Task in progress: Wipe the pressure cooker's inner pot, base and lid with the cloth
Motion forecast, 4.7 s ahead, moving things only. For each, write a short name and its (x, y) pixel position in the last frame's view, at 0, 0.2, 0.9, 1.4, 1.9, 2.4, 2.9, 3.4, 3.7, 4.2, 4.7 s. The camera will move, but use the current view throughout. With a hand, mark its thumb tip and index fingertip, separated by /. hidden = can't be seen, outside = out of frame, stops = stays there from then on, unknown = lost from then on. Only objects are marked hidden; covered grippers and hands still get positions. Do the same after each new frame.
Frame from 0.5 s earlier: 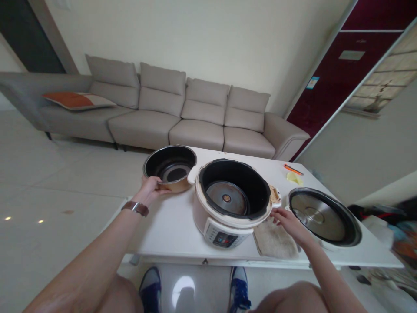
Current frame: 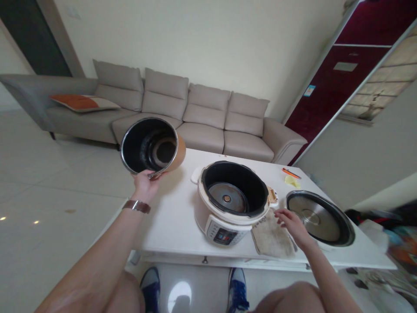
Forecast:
copper-colored inner pot with black lining: (189, 164) (198, 161) (238, 148) (241, 162) (239, 176) (234, 182) (232, 186) (233, 187) (230, 185) (220, 169) (218, 167)
pressure cooker base with control panel: (231, 203) (231, 203) (231, 203) (231, 203) (231, 203) (231, 203) (231, 203) (230, 208) (229, 205) (217, 189) (214, 186)
right hand: (276, 213)/(275, 214) (284, 208)/(283, 209) (282, 155)/(286, 140) (278, 166)/(278, 154) (272, 177)/(269, 170) (267, 187)/(261, 182) (266, 186)/(264, 182) (272, 188)/(274, 200) (271, 187)/(271, 196) (256, 171)/(255, 178) (283, 192)/(282, 193)

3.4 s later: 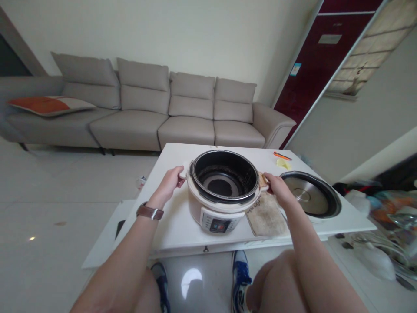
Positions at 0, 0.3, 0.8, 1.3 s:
copper-colored inner pot with black lining: (225, 177) (222, 175) (210, 161) (208, 159)
pressure cooker base with control panel: (222, 198) (222, 195) (210, 180) (206, 178)
left hand: (184, 168)/(183, 176) (186, 167)/(183, 174) (178, 159)/(175, 164) unknown
right hand: (263, 173)/(265, 184) (261, 172)/(262, 181) (246, 158)/(246, 165) (275, 175)/(274, 177)

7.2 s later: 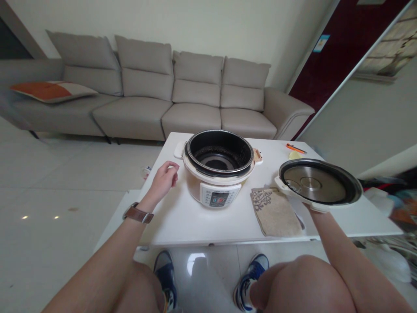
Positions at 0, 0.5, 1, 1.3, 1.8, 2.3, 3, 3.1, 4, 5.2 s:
white and brown pressure cooker lid: hidden hidden hidden (250, 126) (218, 146) (218, 151) stops
left hand: (177, 170)/(178, 169) (176, 170)/(177, 168) (172, 169)/(174, 168) (171, 168)/(173, 167) (174, 167)/(176, 166) (175, 165)/(176, 163) (178, 157)/(181, 162) (178, 155)/(180, 162) stops

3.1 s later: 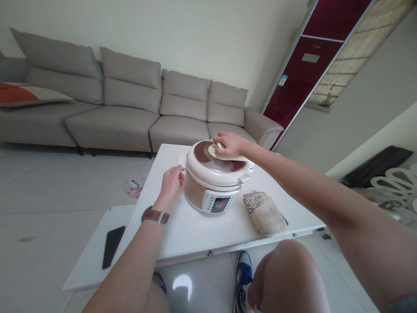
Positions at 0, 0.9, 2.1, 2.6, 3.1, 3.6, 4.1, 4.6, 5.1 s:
right hand: (215, 151)/(215, 146) (216, 153)/(215, 147) (215, 150)/(215, 143) (223, 149)/(213, 141) (214, 144)/(219, 142) (213, 148)/(214, 144) (210, 145)/(216, 143) (211, 147)/(214, 143) (208, 143)/(217, 141)

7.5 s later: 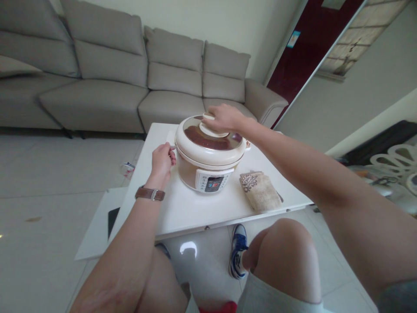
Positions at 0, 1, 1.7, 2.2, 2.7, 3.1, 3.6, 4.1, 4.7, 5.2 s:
beige patterned cloth: (260, 191) (260, 191) (260, 191) (260, 191) (260, 191) (260, 191) (260, 191) (257, 192) (277, 148) (244, 129)
left hand: (171, 143)/(173, 149) (171, 144)/(174, 149) (172, 141)/(175, 145) (178, 145)/(179, 146) (180, 152)/(178, 146) (183, 154)/(180, 147) (185, 155)/(181, 146) (185, 155)/(181, 146) (185, 155)/(181, 146) (182, 156)/(180, 148)
right hand: (202, 120)/(211, 118) (205, 125)/(211, 118) (205, 122)/(211, 116) (257, 134)/(256, 139) (247, 164)/(245, 161) (267, 170)/(267, 169) (274, 182)/(272, 186) (265, 184)/(261, 185) (276, 149)/(274, 143) (241, 133)/(235, 129)

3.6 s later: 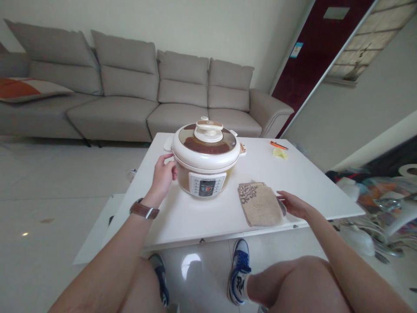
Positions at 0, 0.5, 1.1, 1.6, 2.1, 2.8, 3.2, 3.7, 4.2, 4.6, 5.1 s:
beige patterned cloth: (261, 204) (255, 204) (269, 157) (233, 138) (233, 140) (233, 142) (228, 137) (214, 131) (212, 142) (220, 141) (226, 141)
right hand: (276, 193)/(273, 198) (265, 196)/(260, 196) (270, 159)/(269, 152) (232, 142)/(228, 138) unknown

